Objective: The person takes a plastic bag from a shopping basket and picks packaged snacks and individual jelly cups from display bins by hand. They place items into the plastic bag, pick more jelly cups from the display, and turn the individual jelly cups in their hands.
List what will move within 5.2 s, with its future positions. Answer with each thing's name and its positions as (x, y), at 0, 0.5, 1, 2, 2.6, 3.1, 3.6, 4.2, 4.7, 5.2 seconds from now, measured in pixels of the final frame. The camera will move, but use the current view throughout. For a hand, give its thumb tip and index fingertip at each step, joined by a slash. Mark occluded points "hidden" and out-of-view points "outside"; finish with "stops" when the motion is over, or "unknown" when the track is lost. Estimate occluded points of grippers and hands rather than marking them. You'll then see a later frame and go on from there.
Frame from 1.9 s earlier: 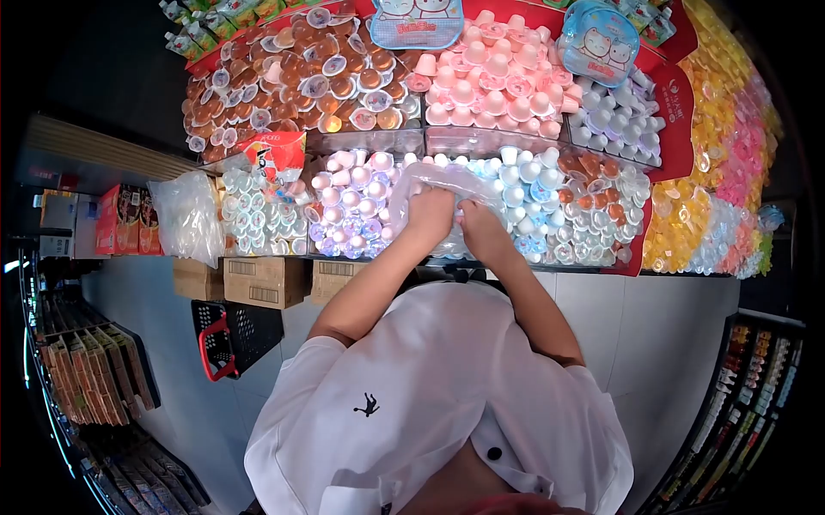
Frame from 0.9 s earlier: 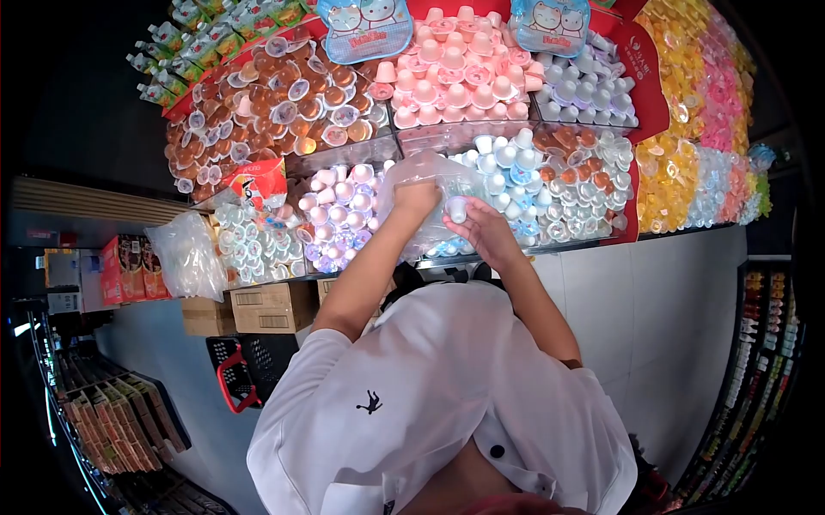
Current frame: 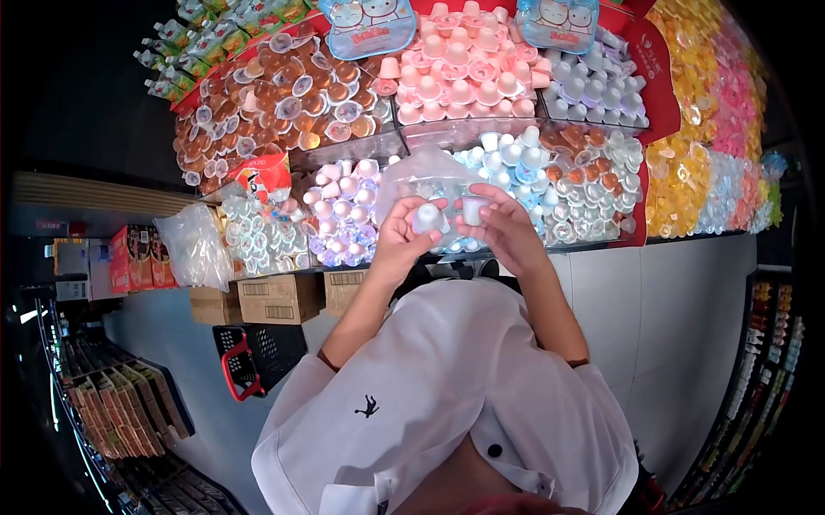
pale lavender jelly cup: (473, 210) (514, 216) (509, 222) (435, 240) (505, 239) (558, 236) (541, 241) (532, 210) (578, 189) (639, 141)
pale lavender jelly cup: (428, 218) (471, 221) (477, 237) (403, 241) (471, 244) (528, 251) (514, 255) (494, 213) (546, 184) (615, 137)
left hand: (438, 234)/(427, 204) (476, 239)/(468, 207) (485, 251)/(476, 223) (407, 260)/(398, 231) (480, 258)/(470, 232) (538, 264)/(526, 238) (525, 266)/(513, 240) (503, 230)/(493, 198) (551, 205)/(545, 169) (617, 151)/(613, 123)
right hand: (479, 211)/(469, 191) (505, 223)/(509, 202) (502, 234)/(505, 209) (422, 249)/(438, 237) (496, 251)/(508, 233) (553, 250)/(556, 226) (535, 256)/(538, 232) (520, 223)/(532, 197) (567, 199)/(585, 179) (633, 149)/(643, 132)

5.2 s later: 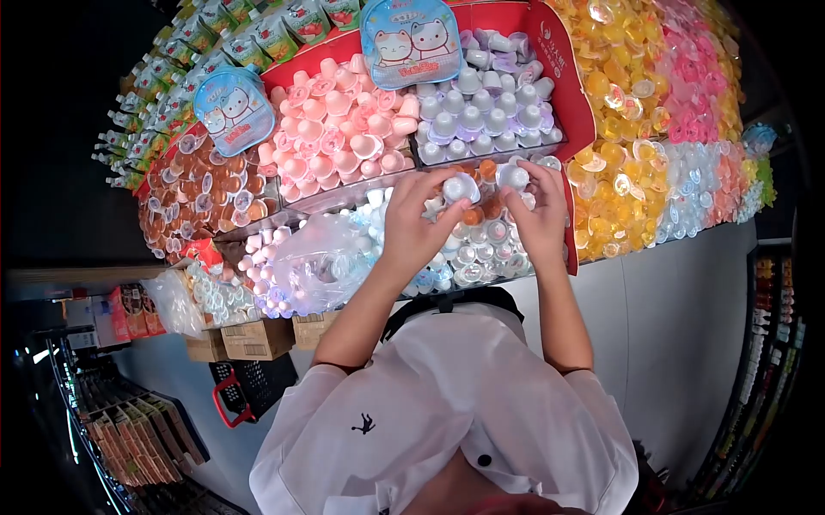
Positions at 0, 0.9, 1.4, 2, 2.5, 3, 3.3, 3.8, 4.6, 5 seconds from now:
clear plastic bag of jelly cups: (324, 261) (324, 261) (324, 261) (324, 261) (316, 260) (330, 263) (327, 262) (297, 278) stops
pale lavender jelly cup: (513, 178) (510, 56) (520, 46) hidden hidden hidden hidden hidden hidden hidden
left hand: (465, 206)/(452, 174) (492, 60)/(476, 43) (516, 62)/(503, 39) (402, 227)/(389, 207) (296, 278)/(296, 268) (314, 279)/(303, 265) (313, 294)/(305, 276) (295, 315)/(279, 293) (298, 325)/(282, 288) (294, 311)/(283, 287)
right hand: (505, 190)/(519, 164) (512, 63)/(516, 46) (525, 57)/(528, 36) (427, 205)/(424, 186) (328, 285)/(317, 280) (339, 259)/(321, 239) (342, 285)/(319, 249) (294, 280)/(276, 262) (294, 283)/(283, 272) (297, 286)/(295, 277)

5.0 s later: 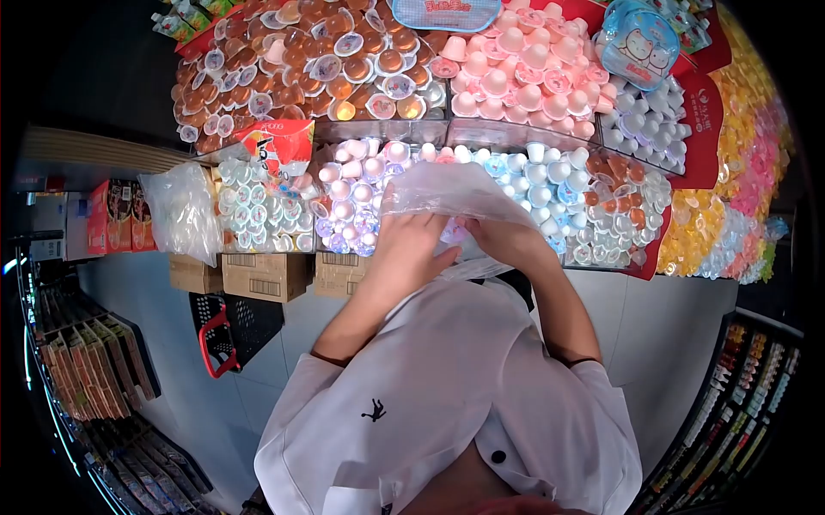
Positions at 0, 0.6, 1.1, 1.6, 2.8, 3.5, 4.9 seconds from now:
clear plastic bag of jelly cups: (456, 214) (440, 211) (440, 205) (456, 200) (475, 211) stops
pale lavender jelly cup: hidden hidden (416, 215) (429, 213) (508, 203) (542, 214) (595, 200)
pale pink jelly cup: hidden hidden hidden (457, 220) (536, 202) (565, 214) (606, 218)
left hand: (454, 251)/(448, 216) (429, 224)/(414, 198) (424, 223)/(417, 190) (430, 224)/(428, 206) (508, 222)/(511, 187) (556, 235)/(544, 189) (602, 227)/(598, 179)
right hand: (465, 220)/(459, 208) (444, 225)/(432, 204) (449, 223)/(441, 207) (465, 206)/(455, 210) (537, 206)/(518, 191) (567, 218)/(545, 215) (603, 228)/(591, 207)

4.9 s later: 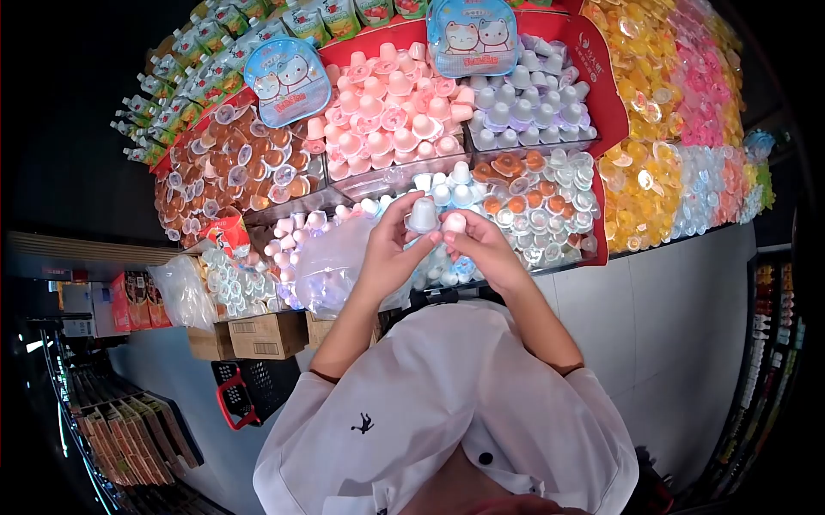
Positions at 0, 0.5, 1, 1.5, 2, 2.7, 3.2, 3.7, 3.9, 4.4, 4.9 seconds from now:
pale lavender jelly cup: (423, 215) (462, 186) (540, 96) (567, 81) (566, 74) hidden hidden hidden hidden hidden hidden
pale pink jelly cup: (454, 225) (493, 208) (532, 189) (586, 126) (590, 128) (525, 148) (458, 186) (379, 235) (373, 237) (337, 239) (305, 234)
left hand: (438, 237)/(424, 194) (475, 210)/(461, 166) (550, 116)/(535, 81) (571, 96)/(564, 67) (568, 91)/(561, 64) (510, 109)/(512, 102) (208, 339)/(403, 249) (191, 478)/outside (182, 469)/(271, 512) (140, 408)/(179, 440) (276, 267)/(276, 256)
right hand: (446, 237)/(438, 220) (485, 214)/(477, 202) (527, 193)/(518, 182) (584, 121)/(576, 120) (593, 124)/(579, 124) (528, 145)/(512, 145) (442, 199)/(435, 194) (378, 233)/(371, 228) (372, 235)/(366, 230) (330, 233)/(329, 230) (297, 236)/(304, 228)

